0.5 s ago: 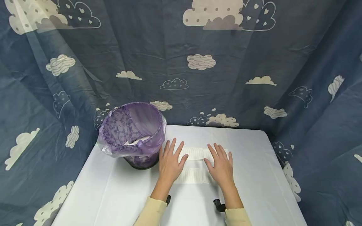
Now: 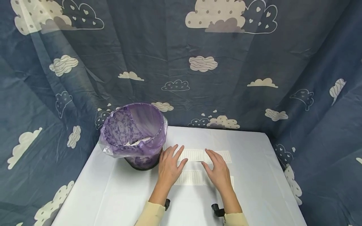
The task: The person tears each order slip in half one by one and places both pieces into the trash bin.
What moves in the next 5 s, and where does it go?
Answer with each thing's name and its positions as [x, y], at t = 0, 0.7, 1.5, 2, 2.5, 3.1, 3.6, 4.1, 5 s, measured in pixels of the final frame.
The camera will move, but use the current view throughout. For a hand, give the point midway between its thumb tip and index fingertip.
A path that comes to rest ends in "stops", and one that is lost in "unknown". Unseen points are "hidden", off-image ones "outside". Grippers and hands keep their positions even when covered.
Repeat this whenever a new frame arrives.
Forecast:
left hand: [190, 151] [190, 160] [191, 169] [192, 170] [193, 172] stops
right hand: [209, 155] [204, 161] [198, 169] [197, 171] stops

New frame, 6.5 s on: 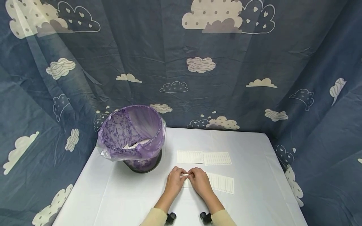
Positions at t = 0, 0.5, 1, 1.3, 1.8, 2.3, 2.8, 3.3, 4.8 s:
left hand: [192, 175] [192, 174] [194, 170] [195, 169] stops
right hand: [193, 174] [194, 174] [195, 171] [196, 169] stops

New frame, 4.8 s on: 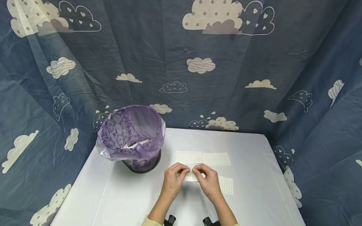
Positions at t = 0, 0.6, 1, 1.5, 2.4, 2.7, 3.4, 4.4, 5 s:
white lined order slip: [191, 176] [191, 175] [192, 173] [193, 174] [205, 173] [203, 173] [194, 158] [169, 133] [153, 126]
white half of an order slip: hidden hidden hidden hidden [180, 171] [181, 171] [177, 163] [154, 134] [138, 128]
left hand: [195, 168] [195, 168] [194, 166] [193, 167] [186, 164] [187, 164] [183, 158] [159, 135] [139, 126]
right hand: [197, 169] [197, 168] [200, 167] [202, 167] [209, 165] [207, 165] [195, 149] [173, 123] [158, 117]

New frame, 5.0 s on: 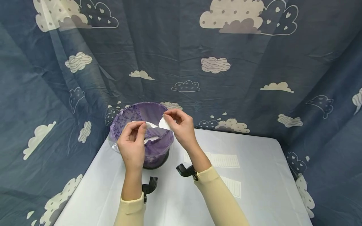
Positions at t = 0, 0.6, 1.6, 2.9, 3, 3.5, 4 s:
white lined order slip: [165, 124] [155, 124] [153, 123] hidden hidden hidden hidden
left hand: [151, 123] [147, 122] [149, 121] [169, 126] [172, 126] [185, 131] [194, 139]
right hand: [170, 115] [160, 116] [160, 118] [176, 120] [179, 121] [192, 126] [201, 135]

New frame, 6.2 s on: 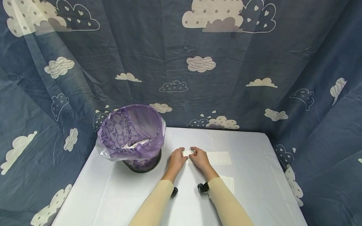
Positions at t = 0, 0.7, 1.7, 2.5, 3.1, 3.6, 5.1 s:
white lined order slip: [189, 156] [189, 156] [189, 156] [190, 157] [192, 153] [196, 156] [198, 166]
left hand: [191, 152] [192, 153] [193, 154] [194, 152] [196, 147] [198, 151] [200, 159]
right hand: [195, 151] [195, 152] [195, 152] [196, 153] [197, 148] [200, 151] [201, 158]

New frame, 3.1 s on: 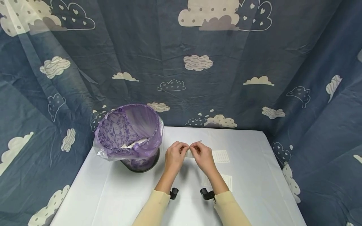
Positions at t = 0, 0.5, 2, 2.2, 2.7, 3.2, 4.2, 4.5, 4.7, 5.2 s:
white lined order slip: [189, 152] [192, 154] [193, 163] [194, 163] [194, 164] [194, 164] [195, 156] [194, 153] stops
left hand: [194, 146] [196, 150] [197, 157] [198, 157] [197, 157] [197, 156] [193, 154] [191, 153] [189, 152] [183, 151]
right hand: [195, 147] [198, 150] [199, 157] [199, 157] [200, 157] [202, 156] [204, 155] [206, 155] [207, 155] [210, 155]

